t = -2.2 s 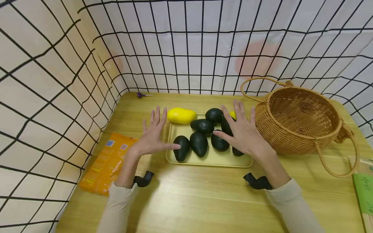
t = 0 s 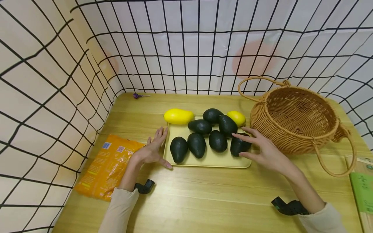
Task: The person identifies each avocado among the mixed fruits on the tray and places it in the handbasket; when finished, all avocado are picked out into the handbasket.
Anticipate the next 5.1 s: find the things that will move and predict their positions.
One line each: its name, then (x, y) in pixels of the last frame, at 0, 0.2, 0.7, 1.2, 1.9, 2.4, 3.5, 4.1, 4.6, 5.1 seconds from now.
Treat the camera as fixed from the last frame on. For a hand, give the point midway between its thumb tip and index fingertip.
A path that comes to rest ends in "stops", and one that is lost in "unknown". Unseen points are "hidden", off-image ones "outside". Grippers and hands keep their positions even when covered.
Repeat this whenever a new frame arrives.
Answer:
dark green avocado: (240, 145) (240, 145) (239, 145) (238, 145) (239, 147) (248, 138) (291, 112) (289, 114) (287, 122) (287, 122)
right hand: (238, 145) (239, 147) (239, 150) (238, 151) (238, 152) (247, 144) (291, 110) (289, 111) (292, 107) (274, 103)

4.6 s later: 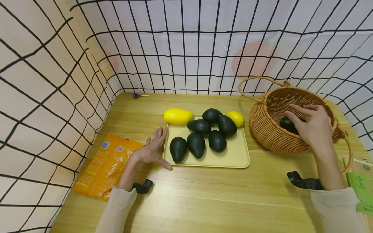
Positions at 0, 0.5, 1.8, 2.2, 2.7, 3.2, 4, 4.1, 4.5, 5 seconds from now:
dark green avocado: (227, 126) (227, 126) (227, 126) (226, 125) (227, 125) (231, 123) (287, 100) (291, 101) (294, 109) (289, 113)
right hand: (291, 107) (273, 104) (226, 123) (223, 123) (223, 124) (227, 121) (288, 99) (293, 99) (293, 105) (288, 108)

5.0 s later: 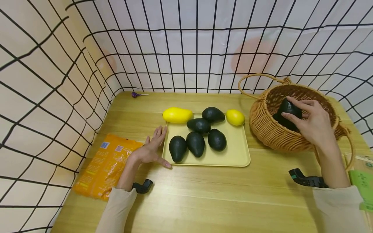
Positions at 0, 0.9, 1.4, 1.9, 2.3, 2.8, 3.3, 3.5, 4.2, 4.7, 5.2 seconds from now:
dark green avocado: (290, 111) (272, 112) stops
dark green avocado: (217, 140) (217, 140) (217, 140) (217, 140) (217, 140) (217, 139) (223, 137) (229, 132) (281, 103) (294, 105) (287, 110)
right hand: (288, 105) (283, 101) (245, 114) (221, 133) (215, 138) (215, 139) (221, 138) (227, 133) (282, 103) (293, 102) (286, 105)

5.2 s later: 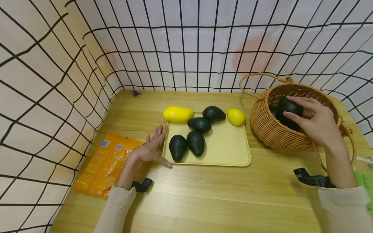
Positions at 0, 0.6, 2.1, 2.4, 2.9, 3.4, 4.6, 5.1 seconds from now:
dark green avocado: (290, 110) (287, 113) (296, 122) stops
dark green avocado: (195, 143) (195, 143) (195, 143) (195, 143) (195, 143) (196, 144) (216, 142) (268, 112)
right hand: (289, 105) (289, 105) (195, 147) (196, 149) (196, 150) (196, 151) (218, 147) (271, 119)

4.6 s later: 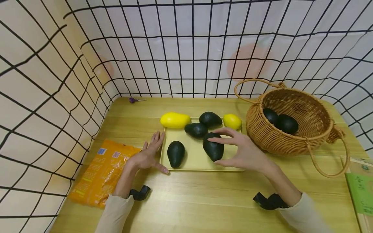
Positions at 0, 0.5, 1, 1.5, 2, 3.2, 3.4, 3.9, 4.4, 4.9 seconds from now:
dark green avocado: (213, 147) (263, 116) (285, 110) (291, 107) (293, 106) (284, 113) stops
right hand: (215, 152) (266, 123) (286, 111) (292, 108) (292, 105) (244, 110) (225, 117) (199, 130) (196, 134) (196, 134)

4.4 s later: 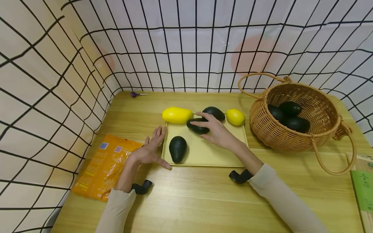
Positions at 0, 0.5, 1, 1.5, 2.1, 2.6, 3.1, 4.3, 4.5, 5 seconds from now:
dark green avocado: (198, 126) (198, 126) (200, 128) (225, 116) (292, 97) (315, 100) (313, 103) (312, 109) (313, 110) (314, 114)
right hand: (199, 130) (198, 130) (200, 132) (226, 121) (292, 100) (315, 100) (313, 102) (299, 98) (283, 96) (228, 106)

